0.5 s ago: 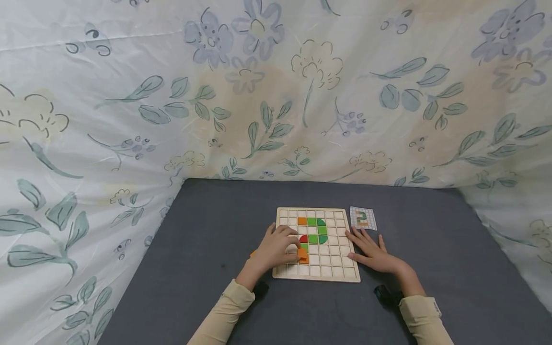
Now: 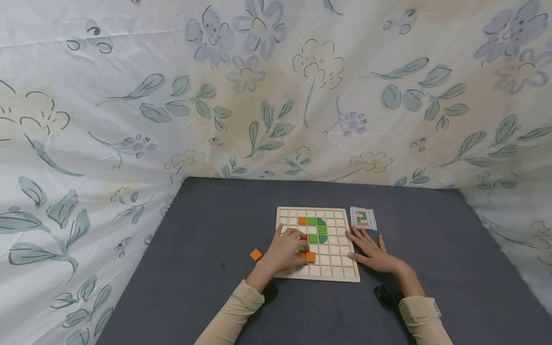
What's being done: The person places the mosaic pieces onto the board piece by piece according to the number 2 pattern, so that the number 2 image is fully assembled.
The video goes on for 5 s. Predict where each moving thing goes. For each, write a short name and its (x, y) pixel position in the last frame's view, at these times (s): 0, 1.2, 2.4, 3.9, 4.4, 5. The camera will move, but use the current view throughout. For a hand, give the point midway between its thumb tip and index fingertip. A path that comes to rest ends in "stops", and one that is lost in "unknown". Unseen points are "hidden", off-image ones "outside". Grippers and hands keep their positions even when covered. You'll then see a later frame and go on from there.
orange square mosaic tile: (255, 255) (255, 255) (255, 255) (255, 255) (257, 253) (266, 251)
left hand: (310, 259) (313, 262) (282, 256) (256, 255) (257, 255) (266, 253)

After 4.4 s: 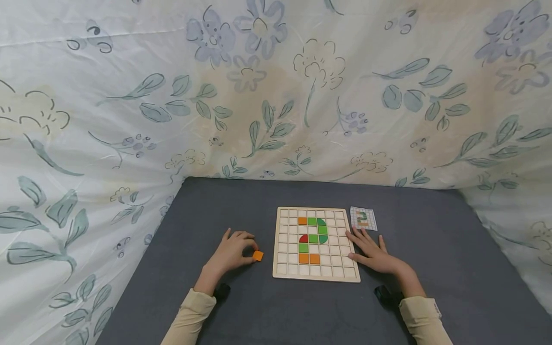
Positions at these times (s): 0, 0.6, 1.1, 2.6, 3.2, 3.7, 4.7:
orange square mosaic tile: (258, 255) (267, 253) (278, 253) (311, 258) (319, 259) (324, 259) (325, 259)
left hand: (258, 257) (268, 255) (278, 256) (311, 261) (320, 262) (324, 261) (326, 262)

